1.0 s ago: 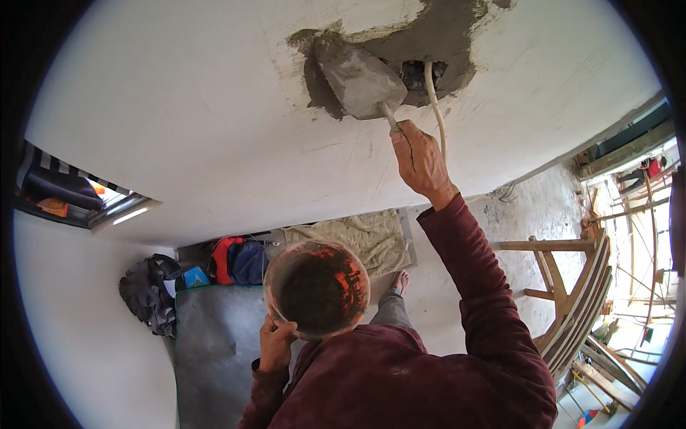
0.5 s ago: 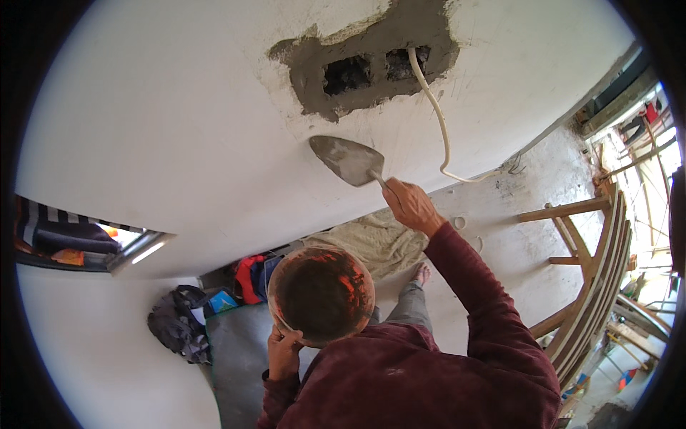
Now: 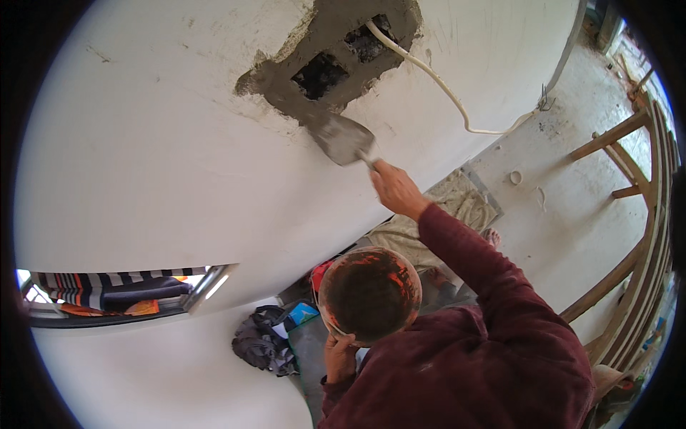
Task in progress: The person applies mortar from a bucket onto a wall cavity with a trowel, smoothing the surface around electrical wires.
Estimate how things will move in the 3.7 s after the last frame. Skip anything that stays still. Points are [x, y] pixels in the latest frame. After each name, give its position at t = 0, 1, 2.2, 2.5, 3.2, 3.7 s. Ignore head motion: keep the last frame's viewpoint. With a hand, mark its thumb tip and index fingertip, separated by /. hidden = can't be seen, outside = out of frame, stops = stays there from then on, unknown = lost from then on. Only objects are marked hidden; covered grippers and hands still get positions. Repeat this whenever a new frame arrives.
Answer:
pointed steel trowel with wooden handle: [345, 142] [309, 110] [318, 136] [310, 132] [329, 143] [344, 139]
small orange mortar bucket: [370, 295] [359, 294] [353, 301] [353, 302] [351, 299] [359, 291]
left hand: [350, 337]/[347, 327] [340, 336]/[337, 324] [339, 342]/[333, 332] [339, 345]/[334, 335] [335, 341]/[330, 325] [339, 334]/[335, 318]
right hand: [371, 175]/[377, 172] [351, 161]/[353, 164] [341, 174]/[351, 179] [336, 168]/[345, 173] [355, 172]/[362, 176] [368, 169]/[369, 179]

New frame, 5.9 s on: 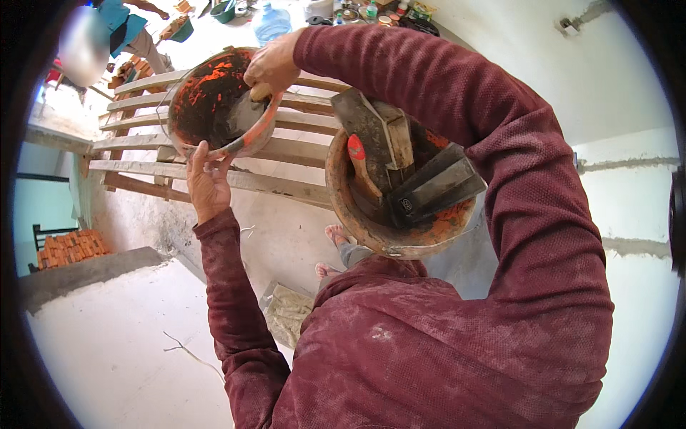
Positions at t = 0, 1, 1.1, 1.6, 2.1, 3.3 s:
pointed steel trowel with wooden handle: [247, 109] [262, 95] stops
paintbrush with red-tipped handle: [362, 169] hidden hidden [383, 155] [414, 140] [430, 158]
left hand: [201, 146]/[199, 145] [320, 304]/[316, 299] [324, 319]/[321, 317] [341, 296]/[339, 296] [348, 308]/[346, 309] [341, 325]/[339, 324]
right hand: [261, 97]/[257, 83] [368, 151]/[360, 137] [357, 156]/[348, 139] [403, 161]/[390, 162] [460, 133]/[436, 126] [496, 182]/[495, 174]

